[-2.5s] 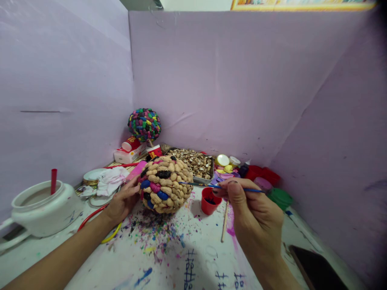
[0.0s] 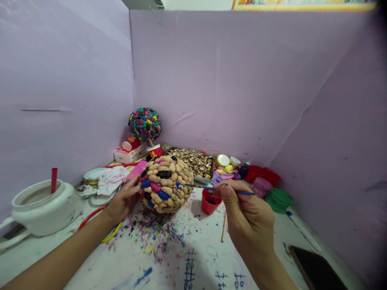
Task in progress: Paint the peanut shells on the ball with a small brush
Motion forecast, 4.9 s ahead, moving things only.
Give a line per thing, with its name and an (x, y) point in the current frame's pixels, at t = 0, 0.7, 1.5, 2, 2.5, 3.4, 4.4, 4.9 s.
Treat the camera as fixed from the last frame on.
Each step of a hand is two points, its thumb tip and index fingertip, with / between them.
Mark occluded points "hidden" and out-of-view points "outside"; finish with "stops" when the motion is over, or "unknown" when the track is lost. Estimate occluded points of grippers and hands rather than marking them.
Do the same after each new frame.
small blue paintbrush: (215, 189) (217, 192) (214, 195) (215, 198) (215, 195) (214, 197) (215, 192) (216, 191)
right hand: (222, 186)/(212, 192) (224, 188)/(215, 195) (215, 194)/(208, 197) (216, 197)/(208, 200) (219, 193)/(210, 197) (215, 195)/(208, 198) (221, 192)/(212, 194) (220, 190)/(212, 192)

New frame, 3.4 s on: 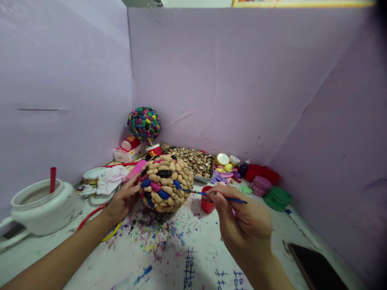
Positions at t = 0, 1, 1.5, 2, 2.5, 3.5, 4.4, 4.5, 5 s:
small blue paintbrush: (213, 196) (215, 191) stops
right hand: (214, 193)/(207, 196) (220, 190)/(212, 192) (220, 188)/(212, 191) stops

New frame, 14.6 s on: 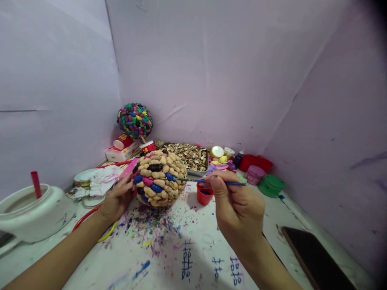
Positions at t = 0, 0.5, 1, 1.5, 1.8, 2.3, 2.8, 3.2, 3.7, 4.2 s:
small blue paintbrush: (208, 181) (206, 181) (206, 181) (210, 180) (206, 181) (207, 180) (208, 180) (210, 181) (217, 178) (212, 181)
left hand: (135, 181)/(141, 167) (135, 181)/(140, 167) (135, 180)/(140, 167) (135, 181)/(141, 167) (136, 180)/(141, 167) (136, 179)/(141, 167) (135, 179)/(141, 167) (135, 181)/(141, 168) (133, 187)/(141, 169) (130, 190)/(140, 169)
right hand: (214, 177)/(205, 183) (214, 177)/(204, 184) (213, 177)/(205, 184) (215, 176)/(206, 182) (212, 177)/(203, 183) (212, 176)/(203, 183) (213, 176)/(205, 183) (215, 175)/(206, 181) (216, 169)/(216, 179) (208, 176)/(214, 192)

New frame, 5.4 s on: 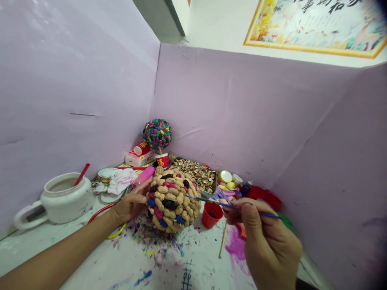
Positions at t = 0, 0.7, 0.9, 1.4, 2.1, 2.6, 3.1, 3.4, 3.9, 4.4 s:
small blue paintbrush: (232, 206) (226, 206) (228, 207) (225, 207) (216, 205) (211, 207) (220, 206) (218, 206) (238, 202) (204, 205)
right hand: (243, 206)/(233, 205) (235, 208)/(225, 207) (237, 208)/(226, 208) (233, 208)/(223, 207) (225, 206)/(216, 206) (219, 209)/(209, 208) (230, 206)/(221, 207) (226, 208)/(216, 206) (240, 203)/(231, 196) (202, 209)/(199, 195)

